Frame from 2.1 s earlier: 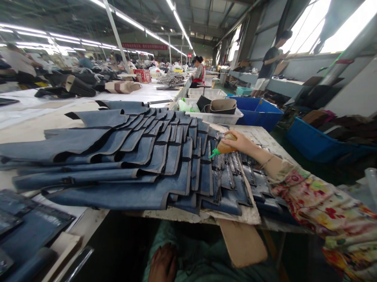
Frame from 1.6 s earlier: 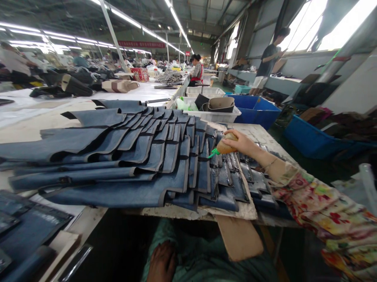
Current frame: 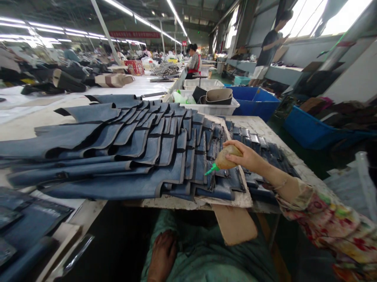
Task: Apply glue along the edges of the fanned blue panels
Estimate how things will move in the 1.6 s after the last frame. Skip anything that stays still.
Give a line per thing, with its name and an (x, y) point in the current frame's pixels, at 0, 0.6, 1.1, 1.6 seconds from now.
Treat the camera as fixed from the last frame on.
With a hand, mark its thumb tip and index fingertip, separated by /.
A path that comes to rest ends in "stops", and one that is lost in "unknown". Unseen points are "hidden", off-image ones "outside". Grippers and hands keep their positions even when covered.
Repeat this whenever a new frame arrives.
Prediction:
amber glue bottle with green nozzle: (227, 158) (244, 159) (230, 170) (227, 159)
right hand: (226, 157)/(223, 147) (246, 155)/(237, 146) (230, 174)/(230, 158) (226, 161)/(226, 147)

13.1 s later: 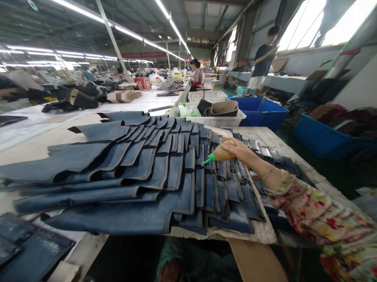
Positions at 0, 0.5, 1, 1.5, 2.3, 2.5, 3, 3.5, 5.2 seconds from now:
amber glue bottle with green nozzle: (223, 152) (223, 158) (225, 177) (227, 187) (225, 171) (226, 178) (223, 163) (219, 152) hidden
right hand: (221, 145)/(220, 143) (221, 155)/(221, 148) (224, 172)/(221, 163) (226, 182)/(223, 170) (225, 175)/(224, 160) (225, 178)/(223, 164) (222, 166)/(222, 152) (217, 154)/(218, 143) unknown

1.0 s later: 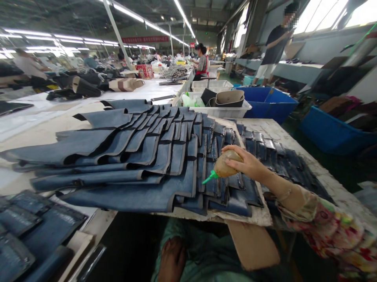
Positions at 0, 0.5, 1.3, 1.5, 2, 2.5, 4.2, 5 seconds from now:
amber glue bottle with green nozzle: (226, 164) (227, 173) (226, 158) (227, 164) (225, 151) (221, 140) hidden (345, 226)
left hand: (183, 250)/(185, 243) (182, 251)/(185, 245) (182, 251)/(185, 244) (182, 251)/(185, 245) (182, 251)/(185, 245) (181, 251)/(184, 244) (202, 182)/(197, 179) (199, 173)/(195, 176)
right hand: (225, 159)/(223, 151) (227, 168)/(224, 157) (226, 162)/(227, 148) (226, 165)/(225, 151) (223, 154)/(225, 140) (219, 143)/(221, 132) unknown

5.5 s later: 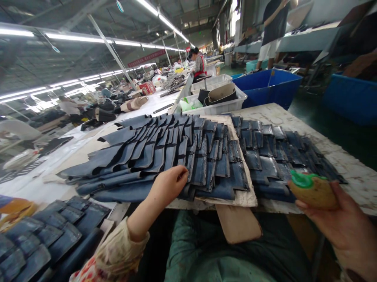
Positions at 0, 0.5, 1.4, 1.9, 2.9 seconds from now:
amber glue bottle with green nozzle: (312, 192) (234, 127) (193, 128) (196, 131) (197, 119)
right hand: (325, 184)/(313, 179) (232, 125)/(236, 113) (190, 136)/(189, 121) (193, 137)/(193, 124) (194, 123)/(195, 111)

